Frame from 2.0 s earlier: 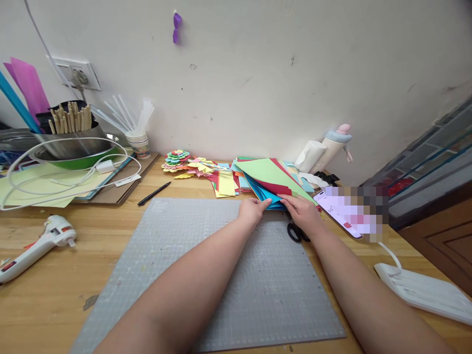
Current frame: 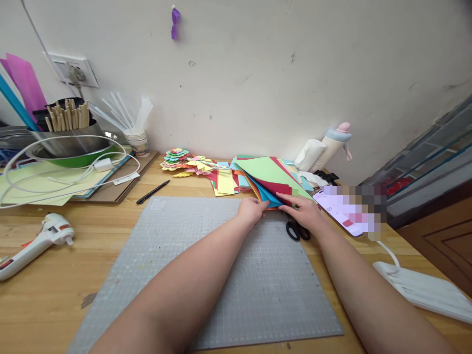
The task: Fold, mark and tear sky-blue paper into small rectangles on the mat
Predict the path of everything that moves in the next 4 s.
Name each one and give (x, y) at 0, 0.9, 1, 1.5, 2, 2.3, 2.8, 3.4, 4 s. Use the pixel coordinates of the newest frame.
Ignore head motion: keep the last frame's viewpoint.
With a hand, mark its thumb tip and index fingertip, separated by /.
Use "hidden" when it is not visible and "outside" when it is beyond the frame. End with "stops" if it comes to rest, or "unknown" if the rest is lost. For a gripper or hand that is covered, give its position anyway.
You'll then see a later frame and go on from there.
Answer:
sky-blue paper sheet: (267, 196) (268, 192) (265, 190) (171, 217) (172, 289) (175, 285) stops
stack of light-green and red paper: (273, 174) (276, 171) (277, 172) (275, 183) (273, 184) (272, 182) (268, 181) (268, 183) (275, 184)
left hand: (267, 202)/(263, 202) (264, 183)/(258, 180) (261, 181)/(255, 178) (185, 267)/(168, 246) (210, 345)/outside (214, 335)/outside (214, 338)/outside stops
right hand: (280, 206)/(275, 193) (293, 201)/(278, 186) (293, 201)/(279, 185) (273, 218)/(266, 216) (276, 215)/(271, 207) (281, 208)/(274, 186) (294, 206)/(275, 191) (304, 206)/(283, 190) (286, 202)/(276, 186)

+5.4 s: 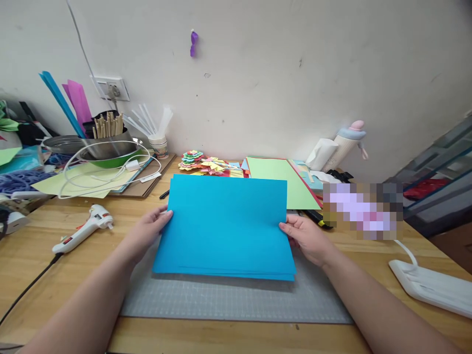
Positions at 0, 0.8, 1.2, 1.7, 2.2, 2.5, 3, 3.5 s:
sky-blue paper sheet: (226, 232) (221, 230) (212, 240) (214, 251) (220, 260) (221, 261) stops
sky-blue paper sheet: (228, 222) (223, 227) (267, 184) (283, 185) (278, 183) (279, 182) (293, 173) (269, 177)
stack of light-green and red paper: (282, 178) (282, 178) (282, 178) (282, 178) (258, 197) (259, 195) (276, 186) (269, 194)
left hand: (176, 212)/(174, 209) (178, 219)/(175, 222) (176, 216)/(171, 221) (178, 223)/(172, 230) (183, 228)/(174, 235) stops
right hand: (276, 224)/(275, 227) (275, 221)/(271, 220) (304, 203)/(307, 202) (308, 201)/(305, 198) (305, 198)/(293, 196) (294, 195)/(294, 187) (310, 189)/(313, 175) (294, 190)/(293, 178)

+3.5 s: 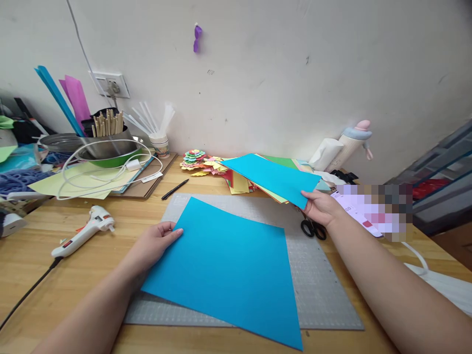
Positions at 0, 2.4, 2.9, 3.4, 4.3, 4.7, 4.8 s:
sky-blue paper sheet: (229, 267) (234, 274) (242, 280) (247, 271) (241, 275) stops
stack of light-green and red paper: (274, 195) (290, 206) stops
right hand: (300, 191)/(298, 179) (267, 352)/(244, 320) (285, 346)/(260, 314) (289, 271)/(266, 263) (256, 264)/(245, 245) (259, 258)/(247, 242) (260, 258)/(247, 242)

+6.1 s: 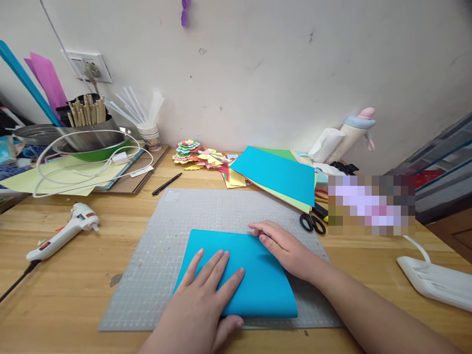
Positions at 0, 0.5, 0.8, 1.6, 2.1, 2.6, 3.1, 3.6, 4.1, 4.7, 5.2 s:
right hand: (259, 235)/(248, 228) (258, 237)/(247, 230) (258, 238)/(247, 230) (267, 234)/(255, 227) (282, 235)/(270, 232) stops

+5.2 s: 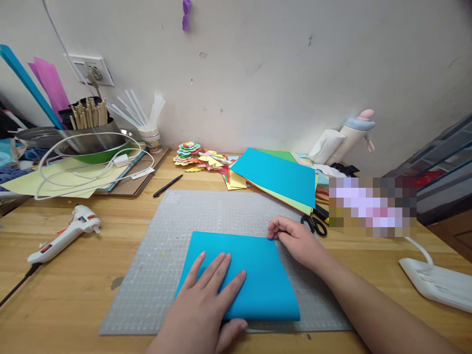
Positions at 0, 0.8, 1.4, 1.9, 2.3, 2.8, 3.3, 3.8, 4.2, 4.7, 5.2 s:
sky-blue paper sheet: (237, 274) (237, 275) (238, 275) (237, 256) (238, 258) (238, 256) (237, 254) (240, 257) (243, 256) (244, 260) (243, 260)
left hand: (240, 321)/(248, 274) (242, 324)/(249, 276) (241, 324)/(249, 277) (199, 217)/(189, 197) (197, 216)/(196, 226) (198, 222)/(197, 229) (196, 221)/(195, 225) (197, 222)/(196, 226) (200, 223)/(199, 226) (203, 226)/(196, 236) (201, 224)/(201, 229)
right hand: (281, 235)/(270, 234) (263, 243)/(265, 240) (258, 240)/(262, 242) (266, 229)/(268, 228) (273, 228)/(266, 222) (274, 228)/(267, 225) (274, 232)/(265, 221) (275, 233)/(269, 228) (276, 232)/(269, 224) (273, 235)/(264, 230) (273, 234)/(269, 237)

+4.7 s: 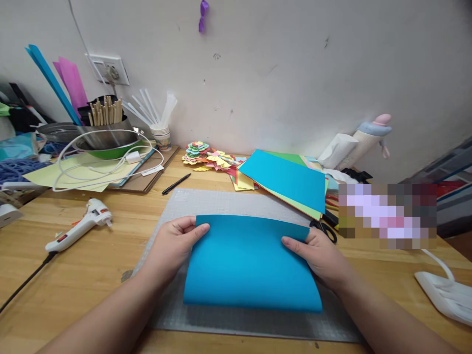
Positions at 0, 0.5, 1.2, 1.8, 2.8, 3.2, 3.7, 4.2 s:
sky-blue paper sheet: (252, 262) (252, 261) (253, 259) (255, 260) (255, 240) (258, 253) (255, 279) (255, 279)
left hand: (213, 225)/(205, 234) (211, 223)/(210, 228) (213, 225)/(213, 226) (213, 225)/(211, 230) (228, 228)/(228, 232) (240, 245)/(234, 246) (230, 228)/(233, 235) (229, 226)/(231, 240)
right hand: (282, 237)/(272, 232) (282, 237)/(277, 240) (285, 232)/(275, 228) (287, 233)/(276, 228) (298, 220)/(269, 209) (273, 233)/(266, 217) (264, 262)/(252, 239) (264, 259)/(252, 236)

